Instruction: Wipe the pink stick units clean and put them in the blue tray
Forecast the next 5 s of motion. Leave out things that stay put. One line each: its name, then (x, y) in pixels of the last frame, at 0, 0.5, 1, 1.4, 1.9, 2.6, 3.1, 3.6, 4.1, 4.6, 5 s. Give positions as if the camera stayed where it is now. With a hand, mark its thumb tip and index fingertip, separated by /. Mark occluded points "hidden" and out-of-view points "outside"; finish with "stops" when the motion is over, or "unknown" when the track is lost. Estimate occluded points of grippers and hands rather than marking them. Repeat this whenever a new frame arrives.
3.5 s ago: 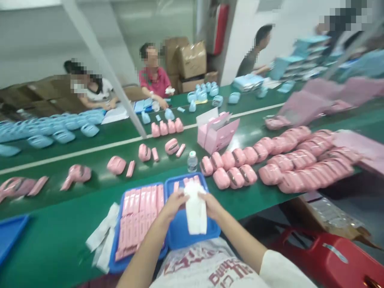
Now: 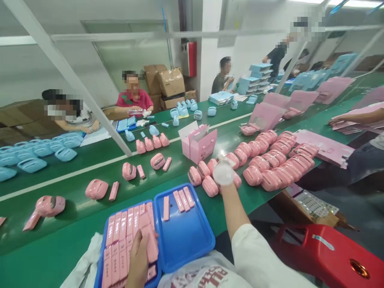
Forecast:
white wiping cloth: hidden hidden (203, 152) (180, 167) (176, 167) (176, 167) (182, 163) (197, 169) (234, 183) (267, 179) (275, 181)
clear plastic bottle: hidden hidden (189, 170) (183, 178) (183, 177) (183, 176) (185, 173) stops
pink stick unit: hidden (143, 226) (135, 237) (173, 240) hidden hidden (168, 229) (165, 237) hidden hidden hidden

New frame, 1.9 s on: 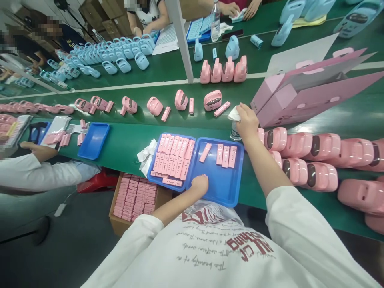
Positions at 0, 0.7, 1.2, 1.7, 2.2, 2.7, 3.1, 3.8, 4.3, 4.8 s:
white wiping cloth: (235, 114) (235, 113) (246, 112) (269, 131) (320, 181) outside outside outside (309, 203) (200, 207)
pink stick unit: hidden hidden (198, 170) (193, 185) hidden hidden hidden (264, 187) (251, 213) (210, 172)
left hand: (204, 183)/(203, 179) (208, 181)/(207, 181) (200, 168)/(202, 167) (186, 183)/(199, 190) (240, 201)/(243, 199) (255, 196)/(252, 194) (258, 192)/(253, 191) (272, 194)/(260, 183) (243, 209)/(260, 216) (180, 165)/(218, 175)
right hand: (239, 119)/(236, 107) (240, 117)/(236, 106) (247, 119)/(244, 109) (280, 122)/(272, 124) (340, 176)/(334, 171) outside outside outside (346, 210)/(308, 186) (200, 220)/(189, 207)

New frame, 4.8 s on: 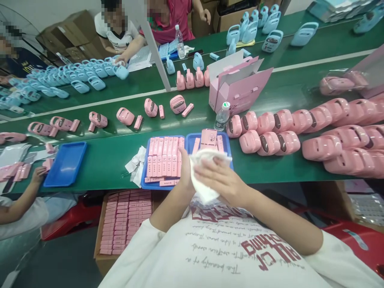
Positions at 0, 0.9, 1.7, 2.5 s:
white wiping cloth: (207, 174) (200, 166) (200, 169) (219, 178)
pink stick unit: (208, 146) hidden hidden (212, 156)
left hand: (180, 146)/(215, 148) (176, 152)/(209, 157) unknown
right hand: (210, 188)/(197, 175) (199, 182)/(189, 167) (208, 178)/(198, 165) (208, 171)/(210, 160)

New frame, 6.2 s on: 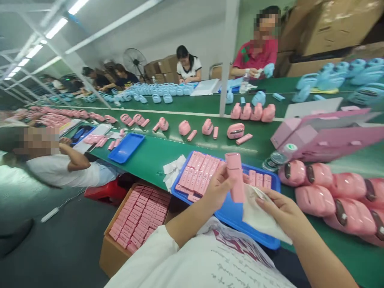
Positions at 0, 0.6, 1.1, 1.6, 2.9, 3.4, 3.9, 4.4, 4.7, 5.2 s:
white wiping cloth: (263, 214) (273, 178) (300, 197) (288, 211) (290, 208) (283, 205) (280, 204) (276, 204) (273, 203) (271, 200)
pink stick unit: (235, 177) (254, 193) (252, 189) (268, 186) (266, 180) (267, 181) (265, 179) (261, 179) stops
left hand: (237, 177)/(240, 171) (237, 183)/(263, 182) (246, 185)/(251, 173) (264, 200)/(263, 167) (262, 195)/(261, 165) (267, 196)/(263, 167) (265, 195)/(259, 166) (260, 193)/(258, 165) (259, 193)/(257, 169) (257, 192)/(255, 167)
right hand: (252, 199)/(245, 192) (272, 199)/(271, 178) (315, 197)/(299, 182) (282, 196)/(280, 187) (293, 196)/(292, 193) (283, 189)/(281, 186) (282, 188)/(280, 186) (277, 188)/(274, 179) (274, 188)/(271, 185) (276, 188)/(274, 187)

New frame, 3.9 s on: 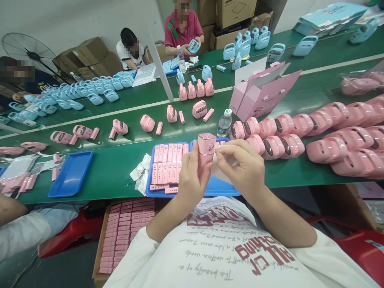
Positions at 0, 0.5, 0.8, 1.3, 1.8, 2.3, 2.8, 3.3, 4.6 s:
white wiping cloth: (221, 168) (219, 169) (218, 169) (216, 167) (215, 166) (215, 167) (214, 160) (214, 151) hidden
pink stick unit: (205, 152) (203, 153) (205, 155) (204, 154) (203, 154) (200, 156) (203, 160) (204, 159) (186, 157)
left hand: (210, 166)/(197, 142) (207, 165)/(196, 142) (208, 165)/(198, 145) (207, 165)/(197, 144) (206, 165)/(195, 144) (202, 164)/(191, 142) (205, 163)/(195, 142) (207, 162)/(195, 142) (202, 162)/(199, 155)
right hand: (219, 154)/(217, 153) (216, 155)/(212, 149) (216, 155)/(213, 155) (217, 155)/(215, 155) (217, 157)/(213, 158) (214, 156)/(212, 153) (213, 156)/(210, 151) (214, 152)/(214, 155) (206, 166)/(207, 166)

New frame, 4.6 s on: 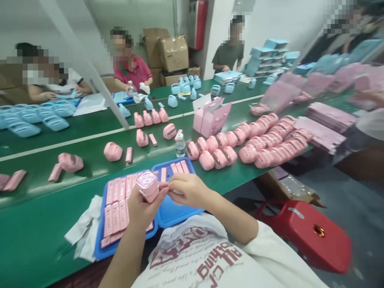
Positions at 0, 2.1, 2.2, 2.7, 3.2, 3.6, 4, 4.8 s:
white wiping cloth: hidden (188, 184) (202, 172) (200, 166) (179, 204) (207, 173) (175, 193) (208, 194)
pink stick unit: (148, 188) (178, 185) (178, 187) (179, 191) (175, 175) (174, 187) (168, 187) (161, 181)
left hand: (165, 188)/(162, 181) (152, 172)/(186, 171) (160, 173)/(185, 176) (173, 180)/(192, 182) (152, 175)/(187, 183) (163, 177)/(184, 179) (163, 178)/(183, 179) (164, 184)/(161, 184)
right hand: (169, 192)/(170, 191) (193, 196)/(183, 189) (209, 171)/(204, 163) (204, 166)/(197, 160) (189, 218)/(173, 215) (215, 166)/(208, 162) (178, 210)/(165, 196) (208, 188)/(204, 186)

